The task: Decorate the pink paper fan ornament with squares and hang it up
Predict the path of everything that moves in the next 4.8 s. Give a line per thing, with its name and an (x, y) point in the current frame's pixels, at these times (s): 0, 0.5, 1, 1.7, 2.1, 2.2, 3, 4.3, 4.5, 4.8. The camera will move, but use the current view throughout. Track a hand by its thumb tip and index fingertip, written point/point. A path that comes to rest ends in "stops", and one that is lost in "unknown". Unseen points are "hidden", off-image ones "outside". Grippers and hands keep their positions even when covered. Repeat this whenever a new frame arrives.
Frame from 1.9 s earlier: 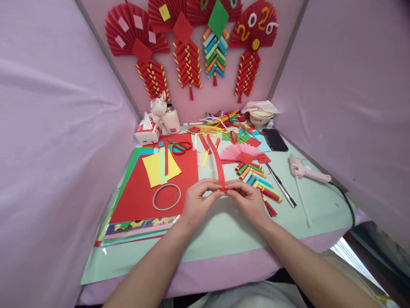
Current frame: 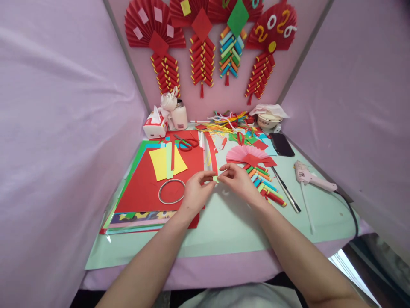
narrow red paper strip: (213, 156) (213, 154) (213, 154) (203, 154) (208, 156) (209, 156) (209, 154) (149, 123) (143, 137) (148, 147)
small light green paper square: (215, 179) (215, 178) (216, 178) (231, 165) hidden hidden hidden hidden hidden hidden
left hand: (214, 182)/(215, 174) (212, 181)/(214, 173) (213, 181)/(215, 173) (205, 174)/(204, 166) (211, 177)/(209, 169) (212, 177)/(210, 169) (218, 177)/(216, 173) (162, 161)/(160, 160) (153, 174)/(153, 175) (163, 174)/(157, 167)
right hand: (219, 178)/(220, 172) (220, 178)/(220, 173) (220, 179)/(221, 173) (234, 166)/(233, 164) (224, 173)/(220, 168) (222, 175)/(217, 172) (220, 176)/(218, 175) unknown

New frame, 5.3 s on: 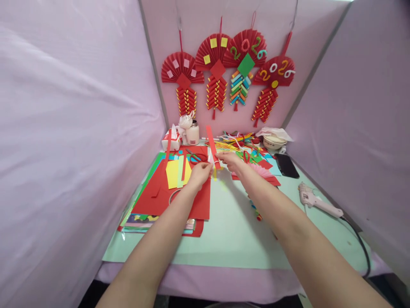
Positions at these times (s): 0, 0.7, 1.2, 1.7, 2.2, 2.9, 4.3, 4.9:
wide red paper strip: (213, 147) (197, 150) (208, 163) (220, 164) (216, 160) (219, 160) (230, 172) (231, 179)
small light green paper square: hidden (224, 185) (224, 183) (223, 186) (223, 189) (224, 191) (226, 197) (225, 199)
left hand: (215, 164)/(214, 168) (207, 166)/(204, 167) (213, 183)/(210, 178) (224, 190)/(223, 185) (222, 187)/(221, 184) (225, 189)/(224, 184) (223, 198)/(225, 198) (221, 199)/(221, 202)
right hand: (215, 155)/(217, 158) (228, 182)/(228, 182) (227, 187)/(226, 188) (225, 192)/(226, 196) (227, 190)/(227, 189) (228, 188)/(230, 194) (230, 199)/(230, 200) (231, 201)/(230, 202)

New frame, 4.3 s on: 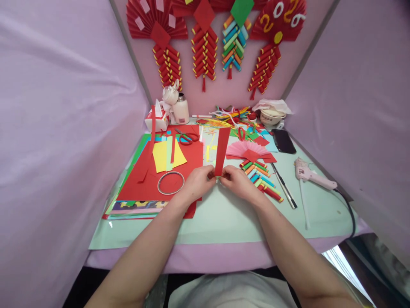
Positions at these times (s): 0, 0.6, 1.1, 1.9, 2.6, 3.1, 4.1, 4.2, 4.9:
wide red paper strip: (222, 151) (223, 158) (209, 143) (212, 146) (213, 144) (216, 155) (235, 182) (228, 196) (228, 209)
small light green paper square: (218, 178) (217, 180) (218, 176) (218, 177) (218, 177) (220, 181) (217, 177) (217, 175) (216, 162)
left hand: (214, 179)/(217, 179) (212, 180)/(213, 183) (215, 178)/(212, 181) (216, 174)/(214, 176) (216, 175)/(214, 176) (218, 179)/(216, 180) (216, 178)/(219, 178) (216, 178)/(218, 179) (213, 188)/(216, 190)
right hand: (222, 179)/(223, 180) (223, 181)/(222, 182) (224, 176)/(222, 176) (224, 174)/(222, 178) (222, 177)/(222, 178) (222, 178)/(224, 181) (224, 177)/(222, 179) (222, 179)/(219, 181) (222, 188)/(219, 190)

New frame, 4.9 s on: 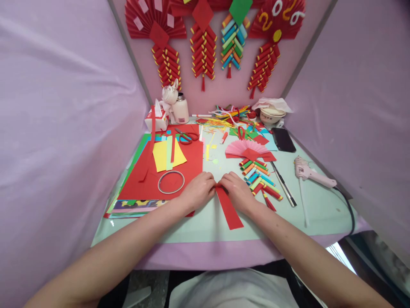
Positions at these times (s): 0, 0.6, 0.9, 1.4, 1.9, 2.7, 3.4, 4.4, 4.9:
wide red paper strip: (228, 207) (236, 212) (226, 162) (217, 157) (222, 158) (214, 161) (214, 160) (213, 165) (212, 167)

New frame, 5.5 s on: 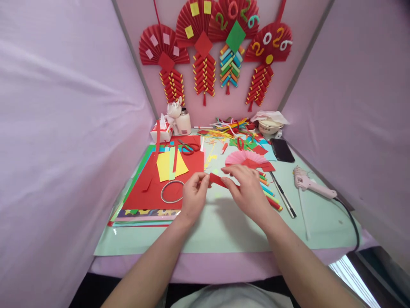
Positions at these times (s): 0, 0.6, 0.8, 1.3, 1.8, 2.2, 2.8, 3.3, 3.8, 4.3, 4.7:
wide red paper strip: (218, 181) (231, 215) (229, 218) (225, 220) (223, 214) (224, 212) (224, 217) (228, 222) (230, 217) (224, 190) (222, 188)
left hand: (208, 176)/(210, 180) (218, 184)/(217, 188) (217, 186)/(219, 188) (215, 185)/(216, 191) (216, 182)/(215, 188) (216, 183)/(215, 187) (217, 185)/(215, 189) (216, 185)/(214, 190) (215, 184)/(212, 190) (205, 177)/(208, 181) (206, 198)/(207, 195)
right hand: (225, 177)/(221, 173) (219, 184)/(219, 187) (219, 185)/(219, 188) (219, 185)/(219, 190) (217, 184)/(219, 188) (218, 184)/(219, 189) (219, 184)/(219, 189) (218, 188)/(220, 194) (216, 190)/(217, 192) (229, 178)/(231, 180) (240, 209)/(233, 210)

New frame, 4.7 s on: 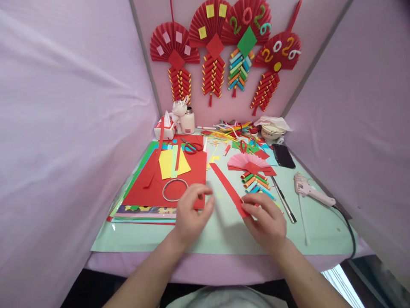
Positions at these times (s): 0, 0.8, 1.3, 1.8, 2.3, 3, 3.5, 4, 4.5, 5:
wide red paper strip: (229, 188) (216, 202) (215, 200) (217, 198) (216, 198) (218, 195) (217, 196) (219, 195) (224, 184) (238, 208)
left hand: (212, 197)/(213, 194) (218, 232)/(222, 232) (219, 226)/(220, 229) (217, 218)/(217, 225) (218, 216)/(217, 223) (216, 213)/(215, 219) (218, 213)/(215, 216) (217, 212)/(214, 218) (228, 191)/(230, 187) (241, 186)/(233, 171)
right hand: (246, 210)/(240, 211) (229, 228)/(224, 228) (227, 227)/(224, 227) (226, 217)/(227, 225) (226, 219)/(227, 222) (225, 214)/(227, 219) (225, 213)/(227, 220) (227, 213)/(228, 220) (231, 187)/(232, 195) (247, 184)/(241, 178)

